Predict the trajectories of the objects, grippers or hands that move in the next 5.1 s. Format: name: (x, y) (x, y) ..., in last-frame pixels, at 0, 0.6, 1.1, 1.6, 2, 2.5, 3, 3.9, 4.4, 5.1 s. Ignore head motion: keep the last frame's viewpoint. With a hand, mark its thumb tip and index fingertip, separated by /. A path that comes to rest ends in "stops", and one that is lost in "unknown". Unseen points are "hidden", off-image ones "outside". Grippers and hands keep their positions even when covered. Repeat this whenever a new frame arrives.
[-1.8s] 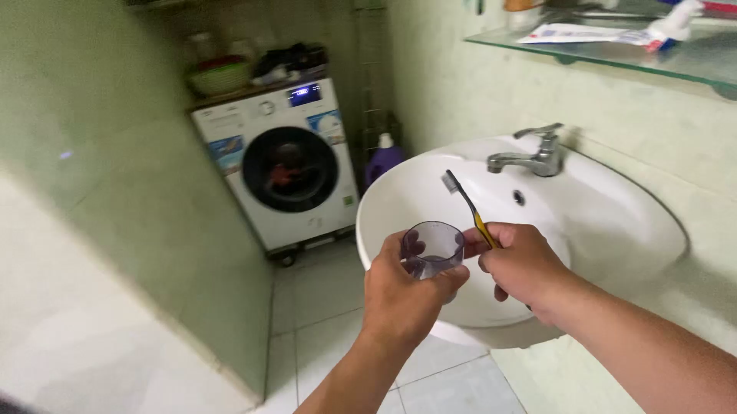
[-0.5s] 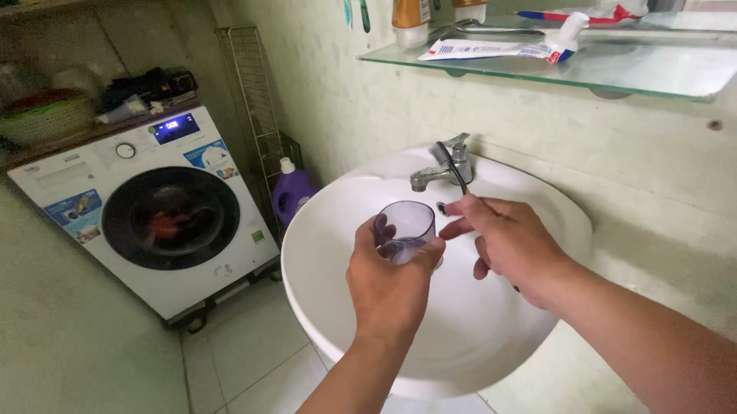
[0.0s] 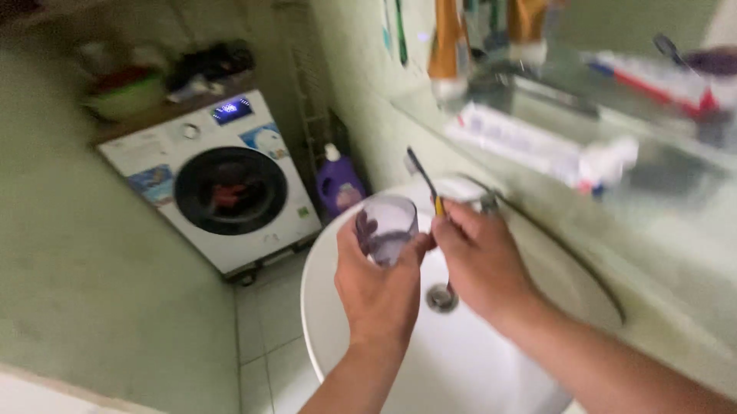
translucent purple cup: (387, 229) (406, 142) (401, 126) (438, 115) (357, 156) (240, 207) (363, 199) (304, 130) (475, 120) (491, 125)
yellow and black toothbrush: (439, 207) (542, 107) (556, 119) (562, 125) (493, 138) (419, 262) (547, 295) (414, 220) (602, 138) (617, 154)
white toothpaste tube: (536, 147) (536, 147) (570, 157) (577, 151) (500, 169) (405, 277) (536, 303) (542, 292) stops
left hand: (423, 236)/(370, 212) (452, 142)/(389, 129) (446, 127)/(381, 115) (494, 118)/(415, 104) (406, 154)/(336, 141) (286, 205)/(218, 196) (407, 206)/(342, 182) (350, 135)/(280, 112) (505, 153)/(454, 88) (498, 172)/(484, 80)
right hand: (438, 221)/(431, 223) (527, 156)/(563, 132) (552, 192)/(596, 159) (549, 193)/(589, 161) (479, 189)/(524, 178) (399, 304)/(427, 295) (531, 330)/(553, 305) (428, 229)/(432, 234) (628, 156)/(624, 148) (640, 174)/(641, 168)

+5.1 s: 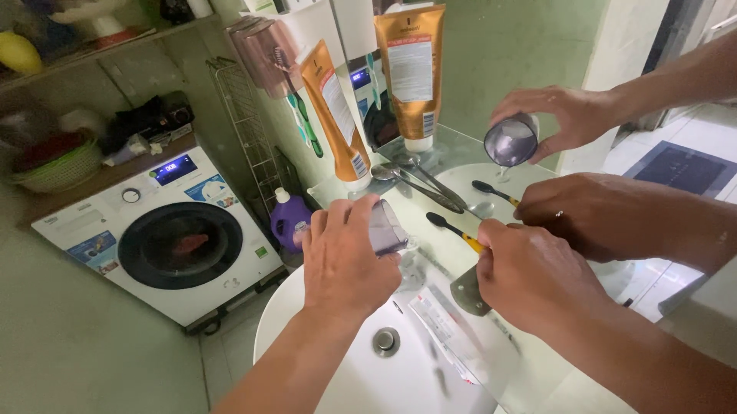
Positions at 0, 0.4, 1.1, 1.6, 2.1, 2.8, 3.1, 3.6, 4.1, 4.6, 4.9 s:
translucent purple cup: (386, 228) (372, 231) (323, 271) (328, 268) (335, 266) (333, 262) (330, 266) (332, 267) (334, 259) stops
yellow and black toothbrush: (473, 244) (464, 254) (442, 227) (416, 260) (467, 246) (474, 270) (471, 248) (453, 274) (438, 255) (444, 262) (438, 283)
left hand: (395, 263)/(376, 194) (395, 257)/(353, 198) (350, 283)/(309, 254) (355, 280)/(313, 249) (363, 278)/(321, 250) (362, 271)/(323, 247) (361, 273)/(321, 251) (364, 276)/(319, 250) (367, 268)/(318, 243) (366, 271)/(322, 240) (364, 267)/(312, 235)
right hand: (486, 261)/(491, 252) (484, 273)/(479, 262) (463, 253)/(451, 234) (439, 282)/(427, 266) (488, 284)/(482, 262) (504, 306)/(486, 283) (494, 279)/(479, 254) (477, 277)/(461, 274) (462, 266)/(451, 261) (461, 277)/(456, 269) (458, 296)/(451, 286)

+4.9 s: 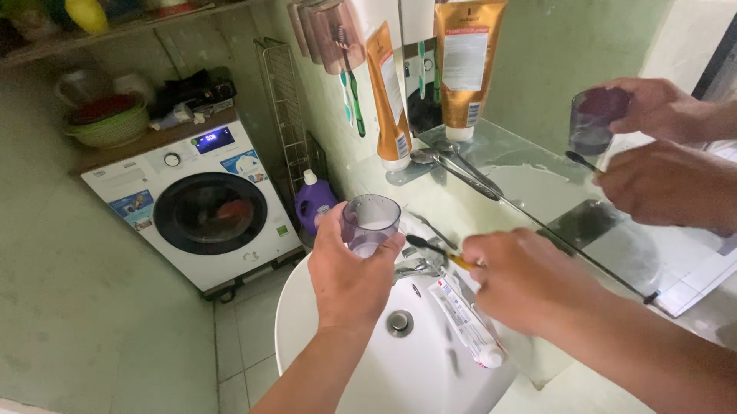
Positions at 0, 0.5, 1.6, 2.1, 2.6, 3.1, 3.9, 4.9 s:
translucent purple cup: (371, 225) (379, 217) (383, 252) outside outside outside (428, 313) (428, 281)
yellow and black toothbrush: (464, 262) (484, 238) (479, 231) (521, 314) outside (595, 359) (607, 300) (534, 298)
left hand: (398, 235)/(353, 202) (408, 229)/(366, 198) (415, 261)/(367, 233) outside/(417, 400) outside outside (466, 328)/(404, 290) (468, 293)/(402, 254)
right hand: (483, 276)/(476, 267) (509, 275)/(499, 261) (501, 252)/(493, 239) (540, 334)/(530, 308) outside (618, 386)/(601, 352) (640, 328)/(626, 307) (561, 338)/(546, 313)

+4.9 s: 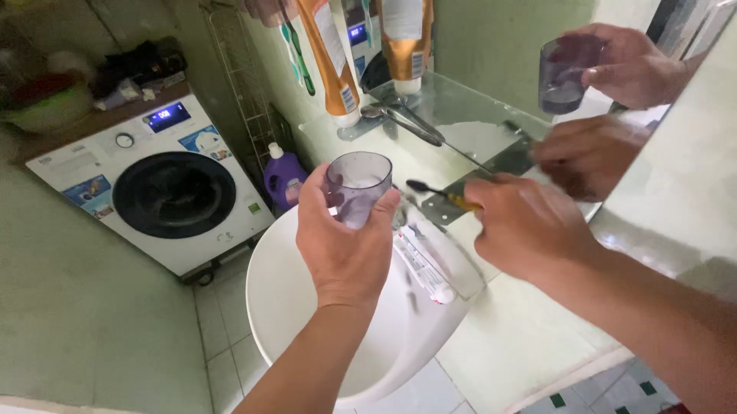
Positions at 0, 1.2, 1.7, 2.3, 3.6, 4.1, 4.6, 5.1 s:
translucent purple cup: (358, 189) (362, 187) (387, 183) (375, 193) (405, 185) (398, 191) (382, 190) (361, 182)
yellow and black toothbrush: (464, 202) (473, 219) (505, 216) (527, 212) (568, 285) (600, 260) (526, 279) (460, 259)
left hand: (394, 194)/(333, 167) (391, 194)/(339, 154) (415, 195)/(359, 151) (405, 201)/(345, 165) (438, 196)/(372, 154) (433, 202)/(363, 162) (419, 201)/(349, 161) (393, 191)/(326, 156)
right hand: (487, 233)/(475, 214) (501, 243)/(484, 222) (532, 253)/(506, 222) (552, 262)/(529, 225) (601, 336)/(583, 294) (616, 312)/(602, 283) (569, 321)/(551, 284) (504, 288)/(485, 264)

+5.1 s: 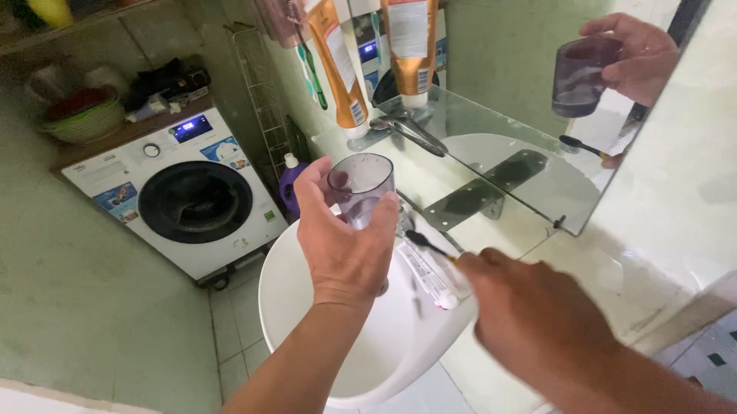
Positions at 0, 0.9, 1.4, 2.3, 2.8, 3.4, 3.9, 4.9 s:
translucent purple cup: (362, 189) (342, 182) (331, 181) (306, 187) (305, 188) (320, 187) (355, 175) (342, 233)
yellow and black toothbrush: (455, 262) (480, 182) (426, 181) (419, 158) (387, 175) (418, 171) (447, 183) (394, 182)
left hand: (390, 197)/(330, 164) (366, 187)/(304, 158) (358, 183)/(298, 152) (329, 189)/(269, 164) (328, 187)/(268, 162) (342, 187)/(280, 160) (382, 178)/(319, 148) (357, 240)/(323, 221)
right hand: (495, 290)/(478, 268) (489, 215)/(484, 209) (448, 210)/(435, 197) (432, 188)/(424, 177) (410, 192)/(404, 182) (429, 202)/(420, 191) (465, 207)/(454, 189) (412, 189)/(400, 181)

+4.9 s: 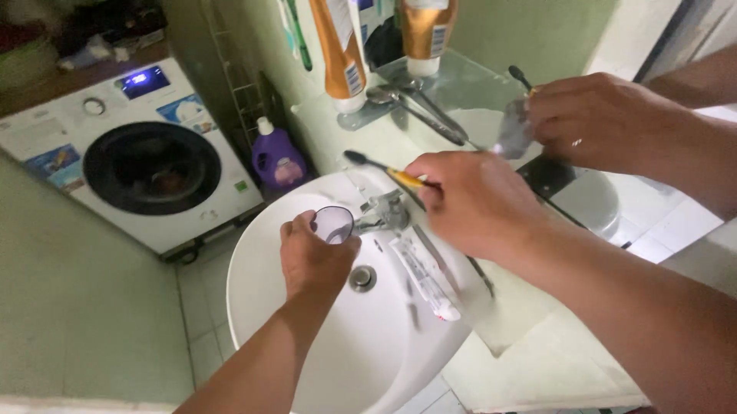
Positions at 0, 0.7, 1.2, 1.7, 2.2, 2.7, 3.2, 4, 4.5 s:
translucent purple cup: (333, 225) (346, 184) (348, 187) (349, 187) (368, 187) stops
yellow and black toothbrush: (405, 178) (402, 160) (430, 168) (431, 172) (445, 165) (381, 158) (376, 140) (328, 208) (272, 321)
metal spoon: (411, 112) (411, 112) (411, 112) (411, 112) (411, 112) (411, 112) (424, 115) (392, 162) (298, 278)
left hand: (352, 239)/(312, 213) (345, 191)/(327, 169) (368, 191)/(337, 177) (366, 184)/(338, 176) (338, 139)/(345, 124) (404, 126)/(409, 136) (408, 144)/(407, 137) (375, 201)/(363, 205) (312, 291)/(300, 296)
right hand: (428, 190)/(412, 176) (423, 174)/(411, 160) (446, 187)/(431, 179) (457, 188)/(430, 173) (445, 190)/(444, 163) (432, 181)/(436, 182) (485, 207)/(471, 205) (452, 190)/(436, 183) (300, 315)/(305, 306)

